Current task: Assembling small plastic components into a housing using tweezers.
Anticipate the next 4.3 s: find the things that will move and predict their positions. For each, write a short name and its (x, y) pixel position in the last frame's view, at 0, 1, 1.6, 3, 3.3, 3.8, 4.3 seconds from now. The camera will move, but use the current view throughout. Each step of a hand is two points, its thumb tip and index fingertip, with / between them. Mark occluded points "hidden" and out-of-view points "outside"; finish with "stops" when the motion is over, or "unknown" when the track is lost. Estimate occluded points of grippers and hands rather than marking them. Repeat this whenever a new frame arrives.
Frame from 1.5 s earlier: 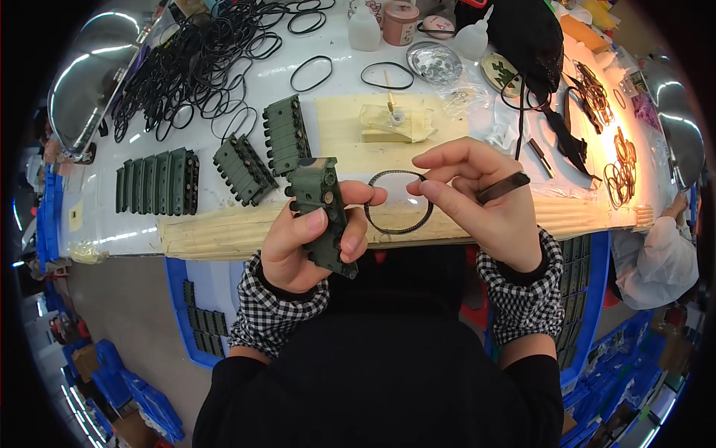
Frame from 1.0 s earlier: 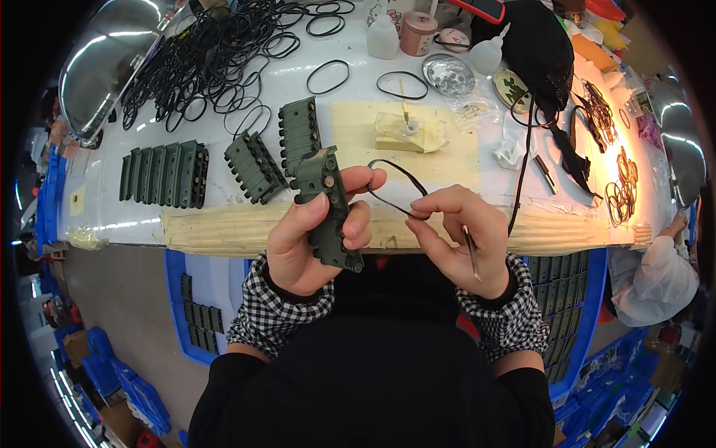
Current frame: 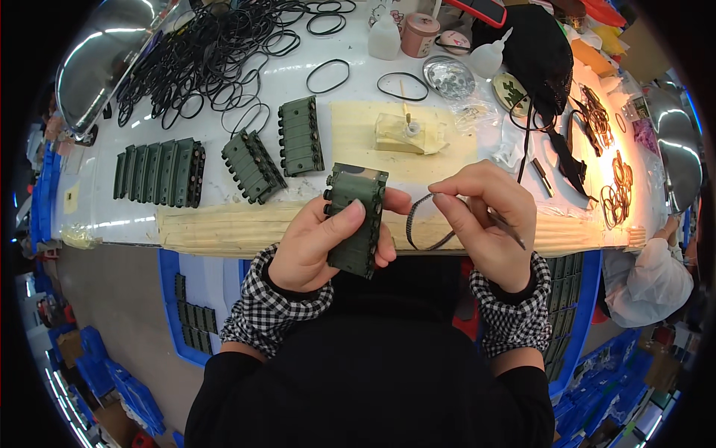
green toy tank hull: (356, 220) (376, 214) (372, 207) (367, 209) (366, 207) (366, 210) (372, 212)
black rubber track loop: (432, 222) (406, 216) (391, 207) (371, 205) (361, 198) (400, 213) (396, 210)
metal tweezers: (502, 225) (476, 197) (463, 220) (437, 249) (461, 236) (457, 231) (464, 239)
left hand: (358, 201)/(395, 196) (379, 205)/(391, 188) (368, 196)/(381, 174) (352, 190)/(377, 168) (349, 180)/(381, 164) (383, 211)/(384, 182) (382, 206)/(386, 181)
right hand: (439, 199)/(439, 187) (419, 198)/(419, 200) (409, 195)/(405, 177) (395, 207)/(389, 177) (409, 200)/(401, 173) (405, 208)/(410, 217) (408, 214)/(406, 222)

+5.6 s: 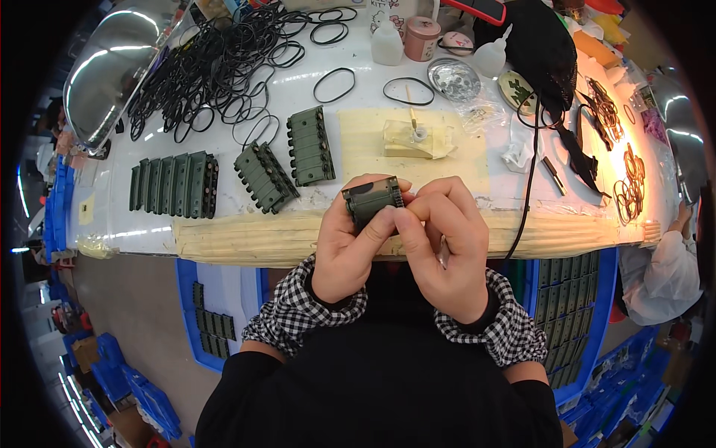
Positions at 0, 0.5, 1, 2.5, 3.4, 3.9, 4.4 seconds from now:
green toy tank hull: (374, 203) (366, 210) (362, 215) (353, 208) (351, 200) (349, 202) (345, 207)
black rubber track loop: (398, 202) (386, 216) (380, 223) (361, 208) (361, 202) (358, 202) (354, 206)
metal tweezers: (443, 249) (403, 289) (396, 299) (435, 298) (432, 304) (457, 276) (446, 270)
left hand: (387, 212)/(392, 183) (365, 206)/(394, 207) (357, 211)/(383, 215) (322, 173)/(347, 176) (315, 162)/(339, 161) (309, 166)/(335, 165) (308, 169)/(335, 171)
right hand: (398, 218)/(407, 221) (375, 239)/(391, 240) (363, 258)/(386, 253) (401, 262)/(400, 249) (412, 256)/(402, 241) (398, 251)/(405, 239) (395, 257)/(401, 247)

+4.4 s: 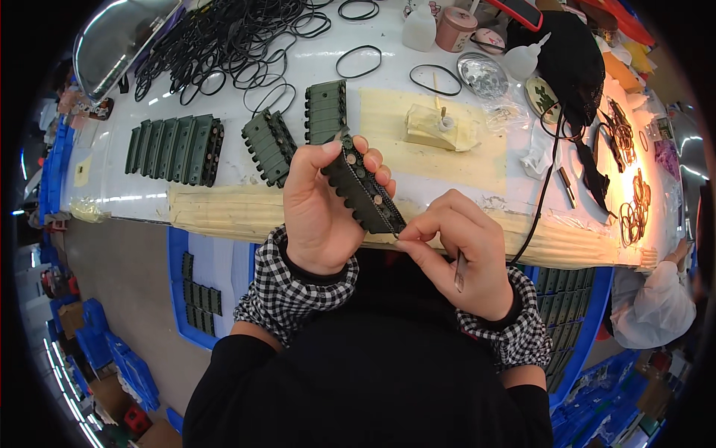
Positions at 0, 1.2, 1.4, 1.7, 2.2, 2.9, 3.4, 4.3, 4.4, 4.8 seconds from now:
green toy tank hull: (362, 187) (368, 195) (366, 199) (366, 196) (370, 195) (374, 195) (375, 199) (377, 202) (375, 203) (375, 209)
black rubber track loop: (373, 188) (375, 195) (377, 201) (379, 199) (380, 194) (382, 193) (390, 202) (405, 198) stops
metal tweezers: (460, 267) (468, 296) (458, 283) (427, 291) (427, 298) (456, 302) (484, 288) (482, 232) stops
left hand: (327, 142)/(356, 148) (323, 157)/(354, 160) (328, 179)/(362, 178) (329, 177)/(365, 176) (347, 173)/(380, 172) (332, 147)/(362, 147) (354, 172)/(381, 173) (399, 210)/(394, 193) stops
right hand: (407, 247)/(416, 237) (414, 240)/(423, 222) (419, 230)/(426, 221) (422, 225)/(428, 218) (407, 229)/(403, 199) (410, 251)/(430, 222) (431, 237)/(438, 222) (413, 210)/(420, 210) (412, 211)/(419, 213) (406, 212)/(414, 216)

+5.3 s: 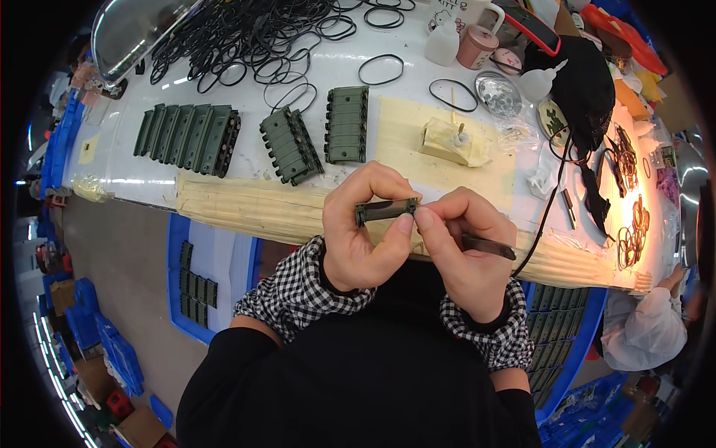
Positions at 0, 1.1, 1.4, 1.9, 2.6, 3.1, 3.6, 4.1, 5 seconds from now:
green toy tank hull: (386, 211) (382, 204) (382, 200) (387, 197) (391, 196) (391, 196) (373, 178) (374, 178) (379, 191)
black rubber track loop: (412, 207) (408, 204) (409, 199) (413, 197) (414, 200) (415, 200) (390, 170) (392, 168) (397, 178)
metal tweezers: (484, 244) (481, 238) (481, 234) (484, 229) (488, 225) (487, 223) (447, 270) (437, 275) (438, 296)
left hand: (404, 220)/(405, 200) (402, 212)/(401, 195) (401, 207)/(404, 190) (401, 202)/(407, 187) (402, 200)/(414, 186) (404, 194)/(413, 187) (349, 144)/(378, 134) (344, 143)/(374, 130) (362, 161)/(387, 142)
right hand: (419, 217)/(426, 221) (418, 210)/(422, 213) (419, 205)/(421, 207) (423, 199)/(423, 202) (425, 196)/(423, 195) (426, 195)/(421, 194) (415, 224)/(430, 207) (427, 215)/(435, 202) (423, 227)/(433, 217)

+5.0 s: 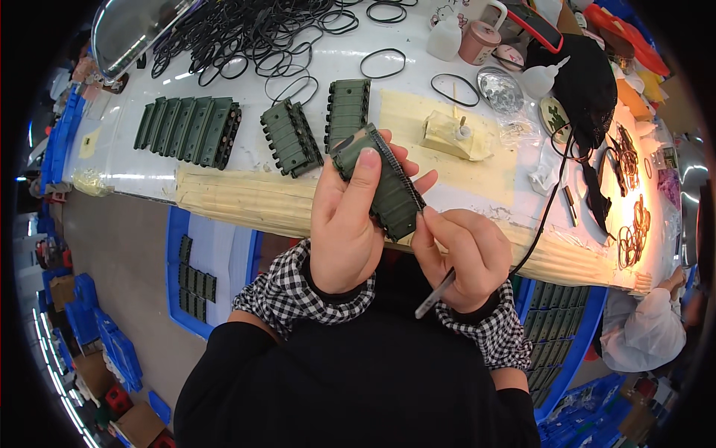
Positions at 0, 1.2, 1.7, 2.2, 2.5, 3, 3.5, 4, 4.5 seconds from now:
green toy tank hull: (379, 183) (404, 196) (416, 211) (414, 198) (414, 203) (420, 206) (419, 207) (420, 217) (391, 199)
black rubber track loop: (398, 170) (435, 206) (452, 223) (443, 212) (440, 216) (444, 218) (449, 222) (453, 249) (481, 252)
metal tweezers: (439, 290) (495, 220) (524, 218) (495, 245) (485, 256) (478, 259) (467, 260) (504, 274) (532, 244)
left hand: (362, 152)/(388, 134) (410, 194)/(422, 169) (424, 217)/(434, 205) (417, 191)/(437, 163) (417, 200)/(436, 170) (423, 205)/(439, 177) (427, 206)/(439, 182) (429, 219)/(439, 206) (388, 177)/(409, 163)
right hand: (424, 220)/(434, 209) (437, 199)/(452, 188) (473, 194)/(465, 200) (446, 219)/(449, 203) (453, 216)/(458, 200) (456, 213)/(464, 193) (458, 206)/(466, 199) (464, 219)/(462, 199) (489, 209)/(491, 207)

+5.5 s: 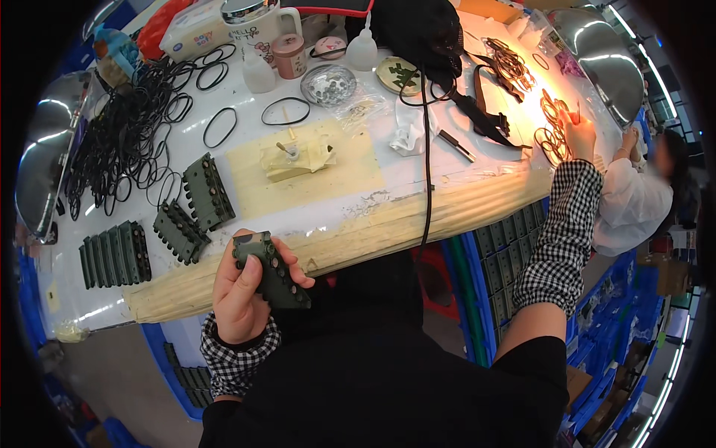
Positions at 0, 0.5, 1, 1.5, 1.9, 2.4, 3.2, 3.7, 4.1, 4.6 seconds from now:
green toy tank hull: (270, 271) (286, 270) (296, 266) (323, 275) (316, 274) (285, 280) (268, 279) (282, 281) (269, 274) (261, 270)
black rubber track loop: hidden (548, 146) (535, 139) (373, 225) (357, 218) (337, 222) (318, 230) (320, 236) (300, 218) (307, 213)
metal tweezers: (577, 113) (574, 126) (566, 147) (439, 224) (434, 217) (430, 211) (412, 212) (410, 205) (375, 272) (400, 230)
left hand: (248, 259)/(267, 243) (268, 255)/(288, 237) (279, 253)/(312, 237) (313, 262)/(358, 240) (319, 278)/(345, 247) (290, 285)/(316, 251) (251, 269)/(299, 233) (266, 273)/(314, 242) (234, 245)/(290, 210) (227, 235)/(271, 189)
right hand: (559, 108)/(561, 117) (557, 133)/(561, 138) (546, 131)/(547, 129) (384, 195)/(379, 182) (377, 194)/(371, 179) (367, 194)/(365, 180) (345, 207)/(348, 199) (342, 209)/(341, 195) (324, 245)/(315, 230) (339, 234)/(336, 224)

